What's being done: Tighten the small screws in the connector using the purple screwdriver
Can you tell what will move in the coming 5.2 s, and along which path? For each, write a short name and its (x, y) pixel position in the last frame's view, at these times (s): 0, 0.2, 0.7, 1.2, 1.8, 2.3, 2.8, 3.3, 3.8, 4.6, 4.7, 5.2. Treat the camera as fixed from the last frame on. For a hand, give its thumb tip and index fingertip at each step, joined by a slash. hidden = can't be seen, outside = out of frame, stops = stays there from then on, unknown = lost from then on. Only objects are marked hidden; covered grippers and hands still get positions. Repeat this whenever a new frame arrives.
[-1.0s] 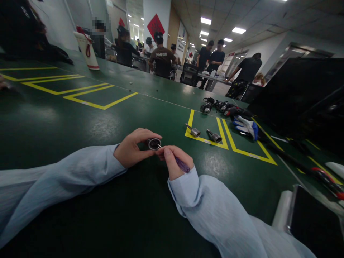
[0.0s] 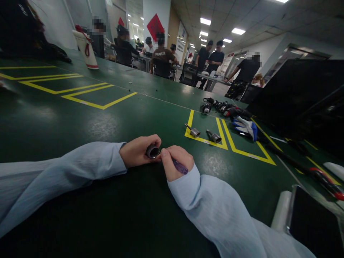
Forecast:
purple screwdriver: (176, 164) (178, 157) (178, 166) (179, 158) (178, 158) (178, 159) (178, 156) (178, 156) (177, 156) (177, 155) (177, 155) (178, 158)
round metal connector: (153, 151) (150, 151) (148, 151) (148, 154) (147, 153) (148, 153) (146, 151) (146, 150) (145, 148) stops
left hand: (162, 156)/(157, 151) (159, 156)/(154, 156) (158, 156)/(153, 157) (157, 157)/(152, 158) (157, 157)/(152, 158) (156, 154)/(150, 157) (157, 154)/(151, 156) (157, 153)/(152, 154) (156, 153)/(151, 153) (155, 154)/(151, 153) (155, 153)/(150, 153) (155, 150)/(150, 151)
right hand: (163, 151)/(157, 161) (163, 143)/(158, 159) (164, 148)/(155, 162) (168, 143)/(159, 157) (168, 143)/(159, 158) (165, 145)/(157, 159) (168, 142)/(159, 155) stops

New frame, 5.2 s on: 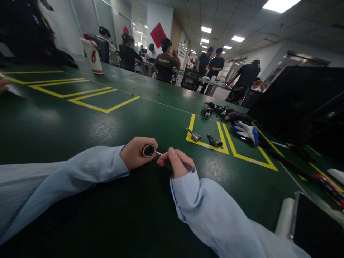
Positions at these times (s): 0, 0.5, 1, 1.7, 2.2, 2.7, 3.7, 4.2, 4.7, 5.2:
purple screwdriver: (181, 163) (178, 166) (177, 165) (176, 169) (177, 170) (182, 167) (171, 179) (171, 184) stops
round metal connector: (148, 150) (148, 152) (148, 154) (145, 151) (145, 151) (146, 143) (167, 132) (182, 136) (196, 139) (201, 137)
left hand: (158, 154)/(153, 155) (157, 155)/(152, 157) (158, 158)/(153, 158) (156, 155)/(151, 156) (158, 157)/(151, 156) (153, 145)/(152, 149) (171, 134)/(170, 133) (197, 144)/(197, 143) (200, 147)/(205, 134) (201, 141)/(205, 137)
right hand: (170, 147)/(161, 158) (165, 150)/(154, 163) (168, 149)/(157, 162) (161, 157)/(151, 166) (164, 157)/(153, 167) (172, 151)/(161, 162) (159, 164)/(150, 171) (157, 168)/(148, 177) stops

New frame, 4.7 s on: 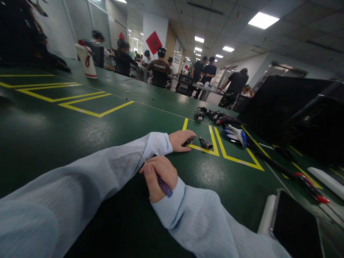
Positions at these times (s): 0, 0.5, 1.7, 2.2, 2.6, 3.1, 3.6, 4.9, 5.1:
purple screwdriver: (160, 181) (159, 182) (171, 167) (166, 160) (166, 159) (172, 152) (171, 153) (155, 171) (156, 172)
round metal connector: (187, 143) (191, 141) (180, 142) stops
round metal connector: hidden hidden (141, 170) (143, 163) (142, 159) (142, 153) (142, 149) (137, 152) (136, 154)
left hand: (191, 150)/(195, 138) (192, 144)/(196, 140) (147, 176)/(153, 165) (145, 169)/(151, 164) (143, 161)/(151, 162) (144, 158)/(151, 149) (145, 156)/(151, 145) (142, 154)/(146, 146) (141, 155)/(145, 148)
right hand: (147, 168)/(141, 176) (147, 169)/(140, 177) (159, 158)/(159, 161) (155, 158)/(154, 156) (156, 157)/(153, 156) (165, 145)/(162, 157) (160, 150)/(158, 161) (145, 167)/(138, 165) (147, 166)/(141, 168)

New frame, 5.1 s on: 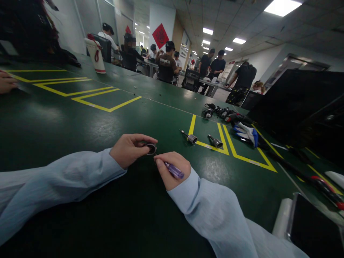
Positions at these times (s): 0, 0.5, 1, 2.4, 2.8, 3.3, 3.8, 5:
purple screwdriver: (170, 168) (180, 155) (181, 152) (174, 156) (178, 160) (171, 169) (172, 170) (184, 149)
round metal connector: (150, 149) (138, 167) (149, 158) (148, 146) (149, 148) stops
left hand: (154, 150)/(157, 143) (144, 167)/(155, 167) (147, 158)/(159, 154) (149, 145)/(154, 141) (150, 148)/(155, 143) (151, 150)/(155, 146) (152, 152)/(156, 147) (152, 149)/(156, 144)
right hand: (162, 162)/(155, 163) (169, 150)/(165, 161) (169, 150)/(167, 164) (165, 149)/(161, 161) (165, 154)/(159, 155) (159, 164)/(151, 163) (159, 163)/(152, 163) (176, 144)/(171, 152)

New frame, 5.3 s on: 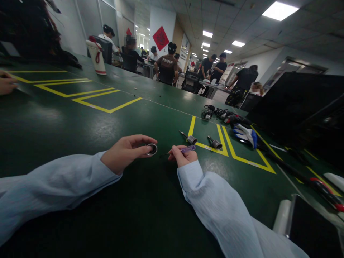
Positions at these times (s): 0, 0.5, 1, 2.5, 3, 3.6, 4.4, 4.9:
purple screwdriver: (183, 150) (179, 151) (187, 154) (174, 164) (174, 163) (174, 165) (169, 169) (172, 169)
right hand: (172, 145)/(168, 153) (168, 146)/(165, 152) (179, 148)/(173, 154) (163, 158)/(156, 160) (163, 158)/(157, 160) (162, 158)/(156, 160) (161, 164)/(153, 164) (162, 161)/(153, 163)

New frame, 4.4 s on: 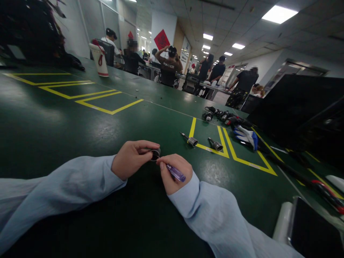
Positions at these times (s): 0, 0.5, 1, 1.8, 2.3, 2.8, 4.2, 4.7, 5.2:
purple screwdriver: (172, 171) (175, 170) (174, 170) (182, 152) (187, 150) (183, 155) (181, 150) stops
round metal connector: (155, 154) (155, 155) (154, 154) (126, 113) (160, 141) (161, 144) (159, 146) stops
left hand: (157, 155)/(161, 148) (157, 154)/(161, 148) (156, 154)/(161, 149) (133, 118)/(132, 110) (170, 149)/(167, 143) (168, 149)/(164, 149) (162, 146)/(160, 148) stops
right hand: (164, 165)/(156, 165) (165, 163)/(157, 164) (164, 164)/(156, 165) (170, 148)/(168, 150) (190, 144)/(183, 146) (174, 147)/(167, 151) (174, 147)/(169, 148) stops

